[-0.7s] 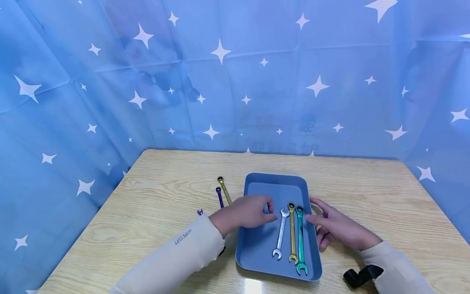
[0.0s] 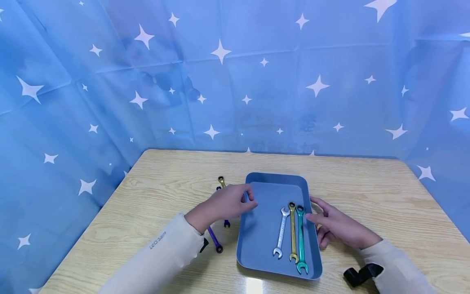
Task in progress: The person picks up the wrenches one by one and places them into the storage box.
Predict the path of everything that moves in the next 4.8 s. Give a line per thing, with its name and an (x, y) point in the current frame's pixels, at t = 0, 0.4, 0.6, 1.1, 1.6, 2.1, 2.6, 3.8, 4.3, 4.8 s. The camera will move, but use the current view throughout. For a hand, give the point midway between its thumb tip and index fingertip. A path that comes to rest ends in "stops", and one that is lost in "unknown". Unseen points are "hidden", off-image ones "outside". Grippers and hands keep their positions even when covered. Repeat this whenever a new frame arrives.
light purple wrench: (211, 233) (211, 233) (211, 233) (211, 233) (210, 228) (210, 226) (209, 227) (204, 225) stops
left hand: (260, 204) (245, 205) (235, 205) (218, 209) (209, 217) (209, 215) (208, 216) (199, 214) (205, 214) (207, 215)

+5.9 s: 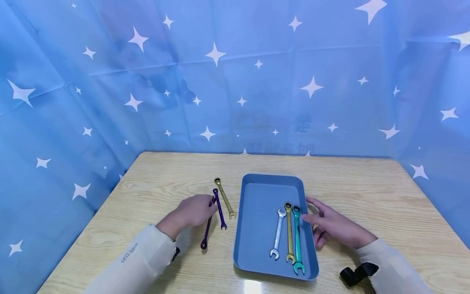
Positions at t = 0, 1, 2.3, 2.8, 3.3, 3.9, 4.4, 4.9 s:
light purple wrench: (209, 223) (248, 216) (269, 223) (270, 226) stops
left hand: (216, 210) (257, 202) (277, 210) (278, 215) (278, 217) (277, 217) (268, 203) (234, 196)

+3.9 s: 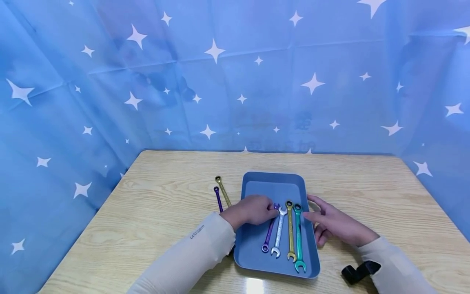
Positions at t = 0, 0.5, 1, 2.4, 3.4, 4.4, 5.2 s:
dark purple wrench: (220, 207) (220, 207) (220, 207) (210, 207) (206, 205) (214, 199) (228, 201)
left hand: (277, 215) (269, 201) (235, 195) (216, 203) (215, 205) (224, 199) (245, 197)

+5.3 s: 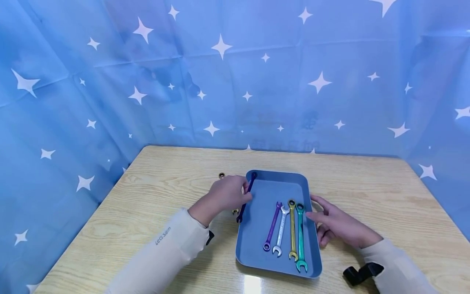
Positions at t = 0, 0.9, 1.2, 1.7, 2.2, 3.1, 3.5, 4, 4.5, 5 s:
dark purple wrench: (247, 197) (266, 206) (269, 209) (267, 212) (267, 214) stops
small gold wrench: (235, 212) (235, 212) (235, 212) (235, 212) (235, 212) (235, 212) (235, 212) (235, 212) (235, 212) (229, 194)
left hand: (252, 196) (272, 206) (275, 208) (273, 211) (272, 213) (273, 214) (275, 208) (257, 192) (241, 187) (233, 193)

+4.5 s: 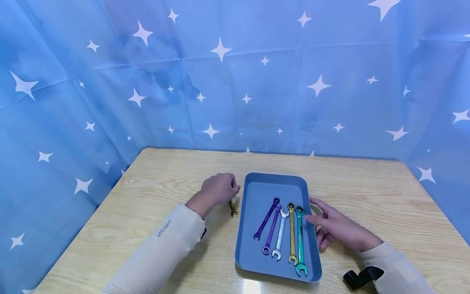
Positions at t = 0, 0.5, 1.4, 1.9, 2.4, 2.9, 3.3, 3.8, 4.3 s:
small gold wrench: (231, 205) (228, 198) (227, 198) (225, 198) (222, 197) (229, 194) (239, 193) (258, 201) (261, 207)
left hand: (241, 190) (232, 196) (229, 200) (230, 201) (228, 201) (234, 195) (241, 196) (259, 205) (263, 210)

